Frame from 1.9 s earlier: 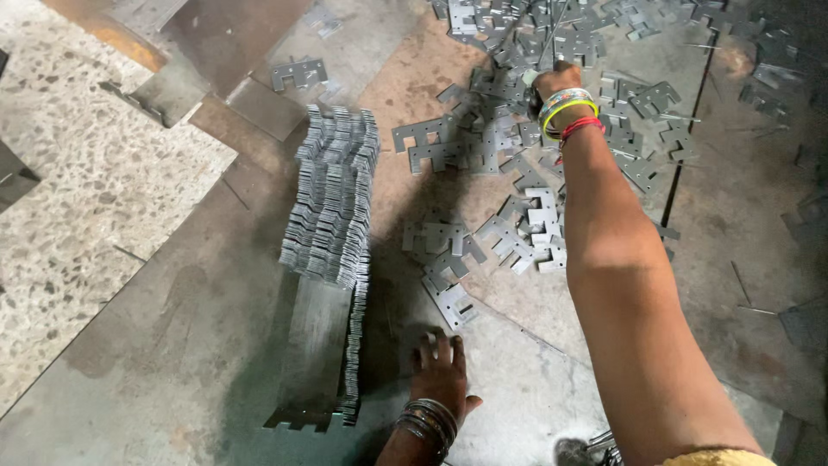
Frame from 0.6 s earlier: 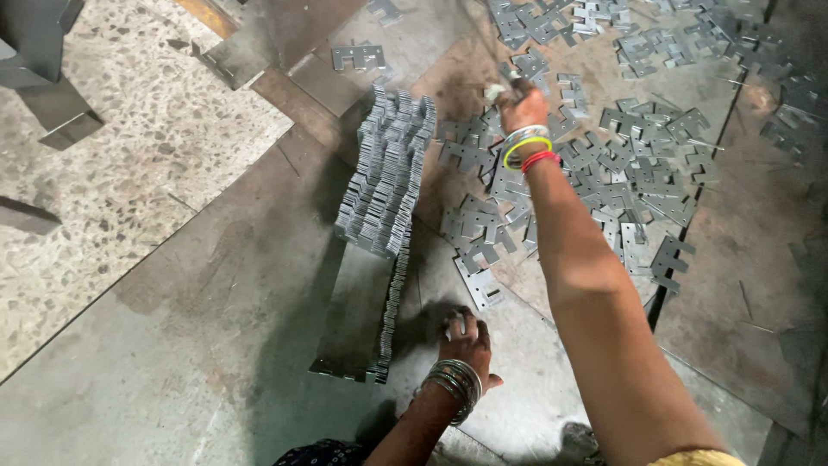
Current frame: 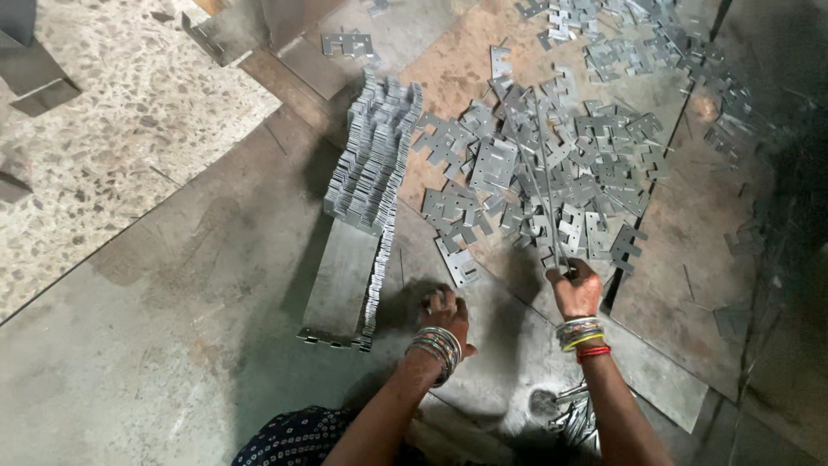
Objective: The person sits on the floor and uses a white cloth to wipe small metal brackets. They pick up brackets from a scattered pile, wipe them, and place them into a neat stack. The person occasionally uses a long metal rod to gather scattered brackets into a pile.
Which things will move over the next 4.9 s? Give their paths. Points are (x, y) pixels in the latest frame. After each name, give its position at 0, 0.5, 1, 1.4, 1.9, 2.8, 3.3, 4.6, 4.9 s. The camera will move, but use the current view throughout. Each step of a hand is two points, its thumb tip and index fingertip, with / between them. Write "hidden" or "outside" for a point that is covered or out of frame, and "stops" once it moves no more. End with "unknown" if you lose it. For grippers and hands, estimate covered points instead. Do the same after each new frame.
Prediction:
long hooked metal wire rod: (546, 181) (426, 55) (537, 203) (509, 230) (556, 297) (578, 352) (692, 195) (688, 352) (713, 309)
loose pile of metal brackets: (550, 168) (538, 162) (539, 170) (550, 181) (576, 200) (593, 230) (660, 252) stops
left hand: (473, 350)/(455, 295) (477, 353)/(457, 297) (473, 356)/(456, 300) (474, 355)/(461, 303) (469, 313)/(445, 272) (483, 339)/(464, 310) (483, 333)/(467, 278) (498, 335)/(487, 302) (497, 333)/(490, 298)
right hand: (551, 272)/(565, 263) (495, 94)/(497, 81) (567, 299)/(571, 283) (541, 282)/(542, 262) (638, 413)/(635, 378) outside/(670, 427) (688, 257)/(685, 251) (682, 465)/(703, 442) (669, 381)/(704, 370)

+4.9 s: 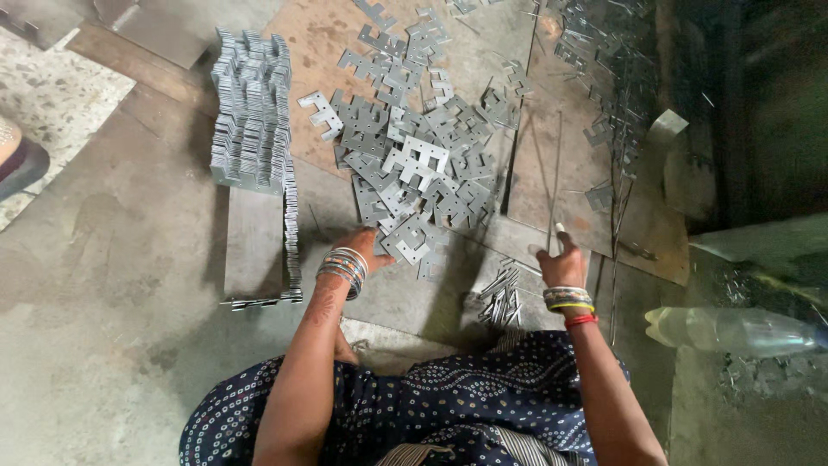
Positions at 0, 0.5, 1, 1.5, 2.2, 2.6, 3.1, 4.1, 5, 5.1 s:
long hooked metal wire rod: (554, 181) (554, 131) (466, 64) (442, 152) (414, 129) (430, 164) (463, 216) (746, 316) (679, 317) (673, 317)
loose pile of metal brackets: (411, 155) (411, 155) (400, 144) (401, 143) (393, 139) (408, 146) (452, 189) stops
left hand: (392, 259)/(379, 231) (391, 260)/(376, 228) (392, 261)/(376, 235) (395, 264)/(378, 236) (390, 261)/(373, 231) (397, 284)/(380, 254) (389, 312)/(371, 288) (464, 350)/(452, 313) (489, 465)/(495, 437) outside/(485, 438)
right hand: (536, 250)/(560, 233) (542, 186)/(561, 170) (466, 112)/(474, 107) (472, 232)/(477, 212) (442, 205)/(444, 187) (457, 245)/(464, 222) (505, 277)/(504, 250) (749, 435)/(774, 412) (566, 443)/(573, 408) (584, 448)/(591, 416)

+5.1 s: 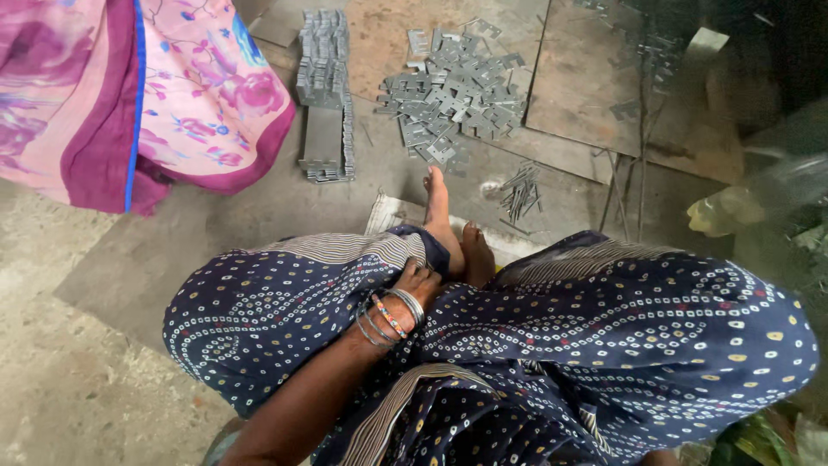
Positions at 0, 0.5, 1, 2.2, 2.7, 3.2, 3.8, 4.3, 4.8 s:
long hooked metal wire rod: (649, 147) (629, 161) (604, 114) (590, 88) stops
loose pile of metal brackets: (453, 95) (453, 95) (453, 95) (456, 67) (435, 65) (422, 51) (399, 34) stops
left hand: (450, 265)/(460, 247) (467, 298)/(478, 270) (453, 257)/(462, 251) (407, 181)/(406, 173) (410, 164)/(408, 161) (416, 155)/(418, 159) (395, 147)/(410, 158) (417, 161)/(420, 173) (413, 156)/(411, 158)
right hand: (547, 254)/(559, 233) (595, 261)/(615, 247) (622, 176)/(646, 167) (516, 87)/(518, 67) (486, 133)/(485, 117) (464, 124)/(462, 112) (463, 157)/(471, 140) (468, 143)/(476, 113) (482, 144)/(480, 128)

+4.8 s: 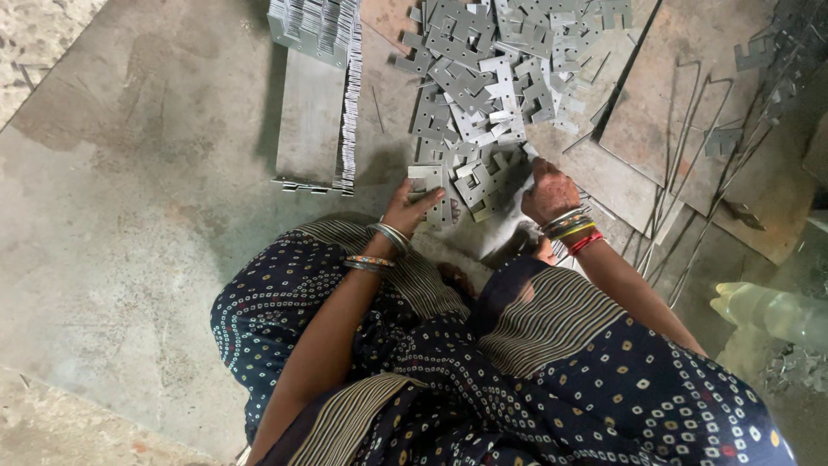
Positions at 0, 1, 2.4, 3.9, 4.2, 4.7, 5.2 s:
small bunch of E-shaped metal brackets: (432, 194) (423, 193) (425, 191) (418, 196) (413, 199) (417, 192) (424, 195)
left hand: (440, 192)/(434, 181) (408, 167)/(434, 170) (401, 161)/(437, 170) (417, 184)/(417, 176) (411, 183)/(415, 178) (414, 167)/(433, 180) (411, 167)/(436, 176)
right hand: (530, 193)/(535, 167) (495, 186)/(479, 169) (526, 175)/(510, 163) (483, 128)/(488, 99) (474, 111)/(480, 68) (539, 123)/(543, 100) (527, 157)/(526, 136)

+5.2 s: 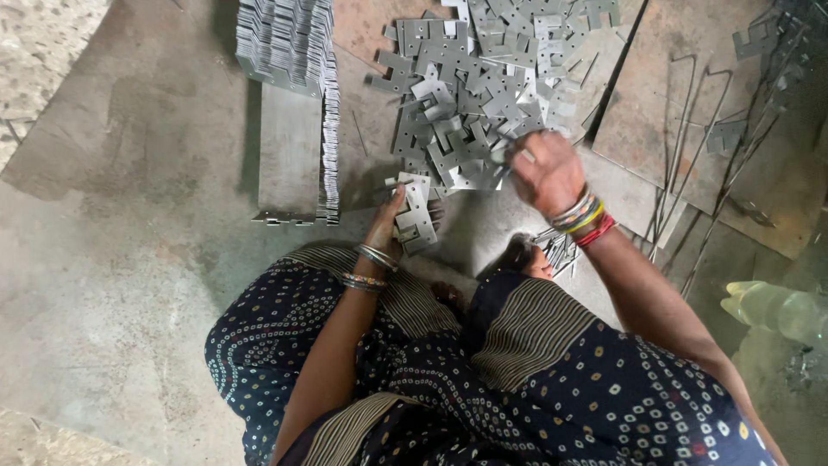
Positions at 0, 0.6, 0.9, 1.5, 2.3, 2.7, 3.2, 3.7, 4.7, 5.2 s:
small bunch of E-shaped metal brackets: (415, 212) (420, 216) (415, 222) (418, 225) (412, 221) (415, 231) (413, 222) (415, 214) (407, 216) (405, 215)
left hand: (401, 186)/(427, 192) (406, 185)/(429, 193) (410, 192)/(426, 199) (412, 191)/(430, 199) (403, 188)/(416, 194) (398, 192)/(419, 199) (385, 188)/(421, 194) (402, 191)/(412, 191) stops
right hand: (516, 169)/(512, 150) (501, 195)/(495, 176) (482, 157)/(461, 132) (489, 179)/(473, 141) (485, 183)/(476, 166) (507, 125)/(512, 100) (503, 159)/(507, 127) (484, 184)/(479, 174) (488, 184)/(497, 153) (509, 158)/(514, 144)

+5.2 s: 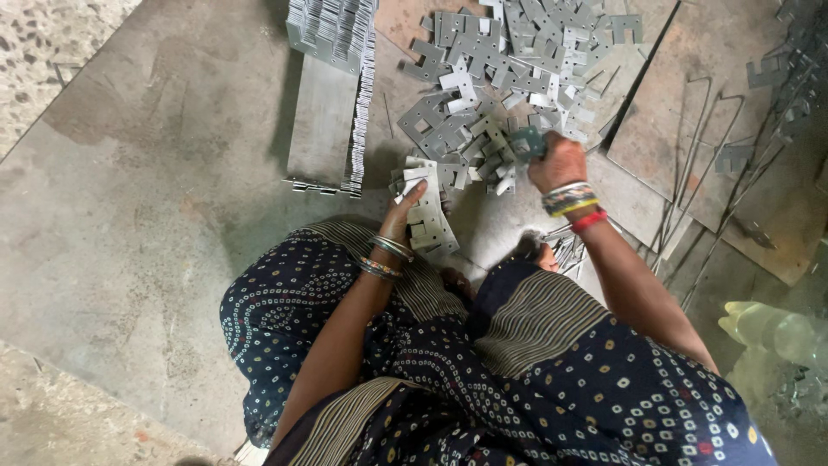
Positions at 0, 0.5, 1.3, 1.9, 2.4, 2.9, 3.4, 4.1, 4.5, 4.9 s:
left hand: (421, 185)/(433, 183) (431, 199)/(436, 194) (404, 173)/(433, 179) (422, 188)/(440, 193) (427, 186)/(435, 181) (425, 193)/(436, 191) (402, 191)/(429, 191) (408, 183)/(429, 185) (412, 194)/(426, 192) (415, 195)/(426, 189)
right hand: (532, 160)/(539, 146) (502, 153)/(510, 126) (505, 169)/(507, 150) (499, 170)/(512, 114) (497, 208)/(484, 208) (507, 176)/(522, 163) (537, 158)/(532, 115) (499, 184)/(492, 167) (476, 148)/(447, 114) (522, 165)/(508, 148)

